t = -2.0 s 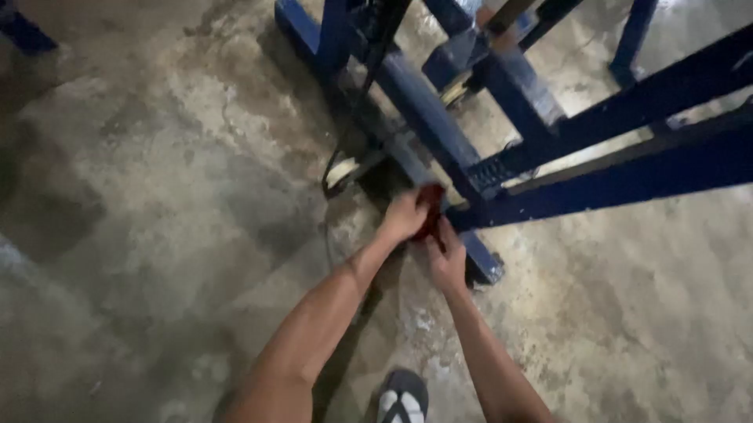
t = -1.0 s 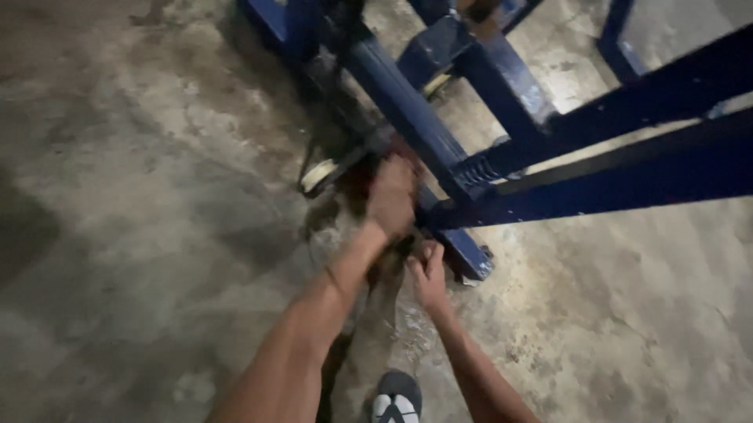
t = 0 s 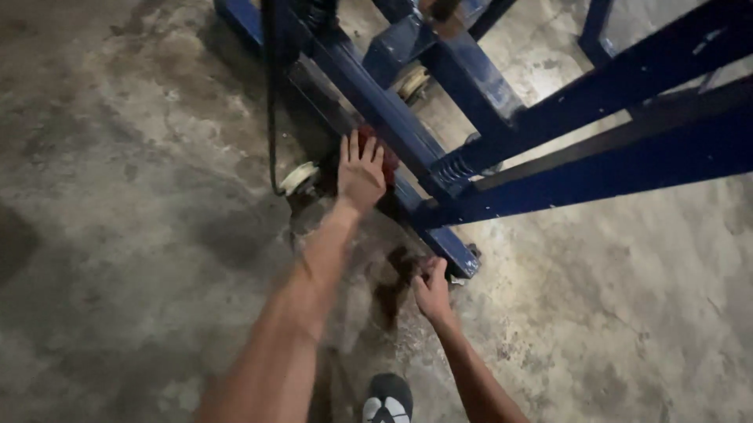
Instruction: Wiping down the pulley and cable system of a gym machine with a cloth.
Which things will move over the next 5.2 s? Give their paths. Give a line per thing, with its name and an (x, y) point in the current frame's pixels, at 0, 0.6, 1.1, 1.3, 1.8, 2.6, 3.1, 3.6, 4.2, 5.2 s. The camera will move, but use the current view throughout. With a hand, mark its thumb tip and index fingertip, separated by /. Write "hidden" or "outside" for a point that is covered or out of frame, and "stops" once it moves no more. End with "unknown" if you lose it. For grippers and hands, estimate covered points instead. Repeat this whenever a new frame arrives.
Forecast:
dark red cloth: (375, 150) (369, 137) (402, 180) (414, 195) (392, 216) (276, 240) (267, 166) (322, 156) (349, 122) (388, 156)
left hand: (384, 170)/(383, 149) (374, 160)/(377, 130) (409, 194)/(410, 173) (409, 218)/(417, 200) (374, 224)/(377, 208) (273, 229)/(295, 210) (274, 154)/(284, 142) (342, 152)/(323, 130) (362, 98)/(348, 103) (383, 155)/(380, 148)
right hand: (417, 273)/(429, 263) (418, 270)/(427, 264) (424, 282)/(432, 271) (423, 269)/(432, 261) (409, 260)/(417, 233) (379, 245)/(388, 203) (387, 302)/(409, 257) (359, 173)/(382, 150) (370, 176)/(378, 141) (393, 170)/(399, 159)

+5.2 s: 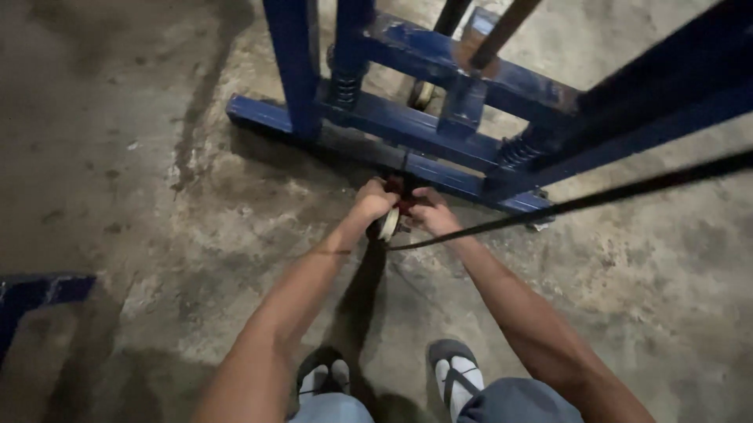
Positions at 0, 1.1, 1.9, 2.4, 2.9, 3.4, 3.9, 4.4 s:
dark red cloth: (401, 194) (402, 201) (366, 155) (381, 163) (340, 140) (350, 140) (354, 152) (378, 161)
left hand: (397, 195)/(388, 187) (399, 203)/(403, 193) (361, 141)/(354, 131) (391, 190)/(404, 158) (341, 149)/(344, 127) (353, 150)/(356, 135) (343, 167)/(343, 140) (370, 179)/(375, 156)
right hand: (414, 207)/(413, 193) (416, 190)/(421, 198) (416, 195)/(408, 201) (408, 212)/(401, 219) (412, 226)/(394, 234) (411, 222)/(393, 230) (414, 191)/(409, 189) (420, 200)/(423, 185)

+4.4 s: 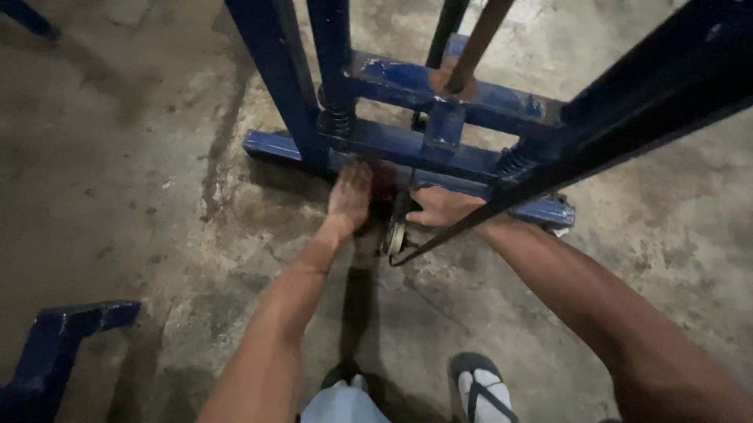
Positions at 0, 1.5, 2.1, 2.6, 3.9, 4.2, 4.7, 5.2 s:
dark red cloth: (374, 176) (354, 198) (325, 183) (351, 189) (371, 189) (370, 190) (361, 192) (385, 182)
left hand: (367, 196)/(371, 172) (346, 213)/(334, 178) (341, 161)/(343, 162) (382, 201)/(390, 177) (401, 206)/(411, 187) (400, 203)/(411, 184) (399, 187)/(407, 167) (392, 196)/(406, 180)
right hand: (409, 215)/(415, 199) (392, 230)/(408, 201) (391, 235)/(407, 207) (393, 233)/(403, 209) (389, 233)/(407, 205) stops

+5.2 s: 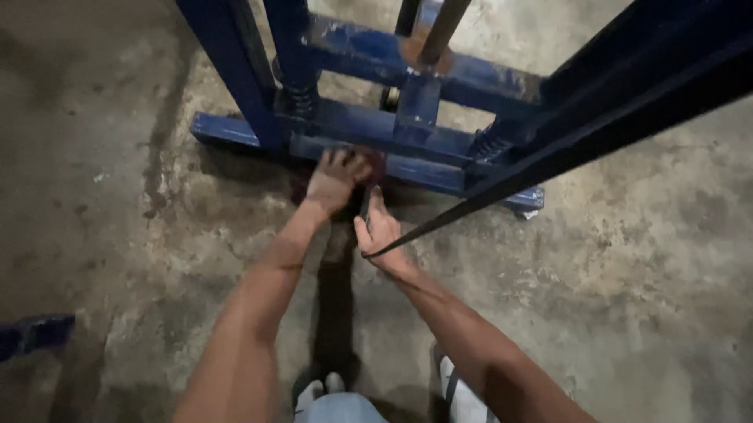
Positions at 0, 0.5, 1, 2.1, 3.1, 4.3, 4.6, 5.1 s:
dark red cloth: (351, 170) (328, 163) (318, 160) (379, 170) (319, 159) (366, 136) (324, 167) (319, 127)
left hand: (358, 185)/(372, 168) (320, 165)/(318, 143) (304, 169)/(299, 159) (374, 183)/(377, 160) (311, 178)/(307, 156) (350, 144)/(346, 120) (299, 179)/(293, 148) (312, 112)/(258, 60)
right hand: (358, 220)/(377, 188) (356, 219)/(376, 187) (358, 219)/(377, 185) (358, 224)/(378, 193) (358, 224)/(374, 192) (360, 234)/(374, 198) stops

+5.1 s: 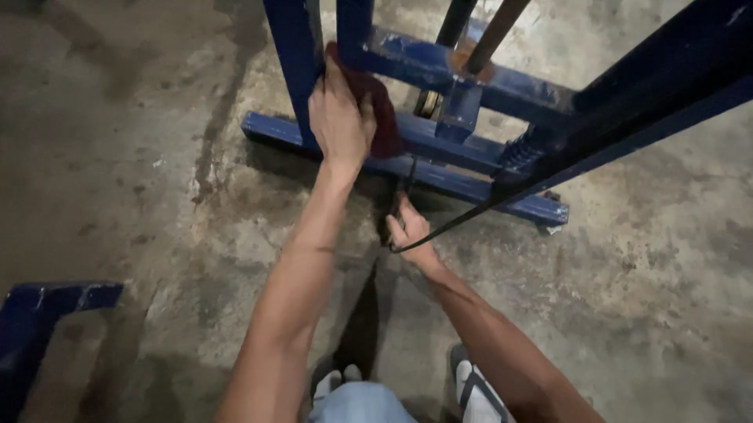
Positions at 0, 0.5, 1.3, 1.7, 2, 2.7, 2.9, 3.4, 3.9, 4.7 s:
dark red cloth: (371, 108) (371, 130) (354, 133) (355, 153) (348, 87) (364, 64) (361, 75) (356, 66) (348, 64) (364, 81)
left hand: (365, 95)/(327, 45) (360, 156)/(360, 123) (353, 145)/(325, 103) (351, 140)/(348, 132) (335, 98)/(338, 66) (374, 69)/(344, 23) (361, 100)/(342, 56) (358, 100)/(338, 52) (365, 84)/(335, 34) (376, 102)/(341, 49)
right hand: (390, 217)/(403, 190) (390, 211)/(399, 189) (395, 209)/(398, 187) (386, 177)/(405, 150) (386, 128)/(403, 91) (400, 95)/(405, 84) (407, 96)/(413, 80) (409, 89)/(407, 78) (417, 90)/(408, 87) (403, 90)/(388, 95)

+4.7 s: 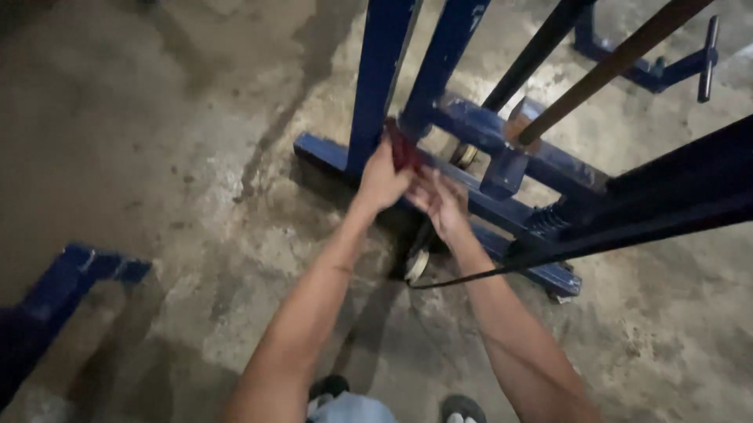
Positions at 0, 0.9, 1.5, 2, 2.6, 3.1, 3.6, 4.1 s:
dark red cloth: (402, 148) (358, 146) (392, 141) (391, 141) (385, 148) (383, 140) (419, 153) (406, 173)
left hand: (409, 168)/(388, 117) (372, 154)/(359, 137) (389, 154)/(391, 120) (382, 161)/(385, 124) (382, 170)/(380, 132) (382, 159)/(377, 126) (411, 163)/(417, 131) (401, 176)/(400, 149)
right hand: (437, 163)/(420, 161) (419, 188)/(410, 188) (416, 192)/(403, 193) (419, 187)/(407, 188) (415, 180)/(411, 170) (414, 183)/(417, 173) (409, 189)/(400, 183) (401, 191)/(395, 194)

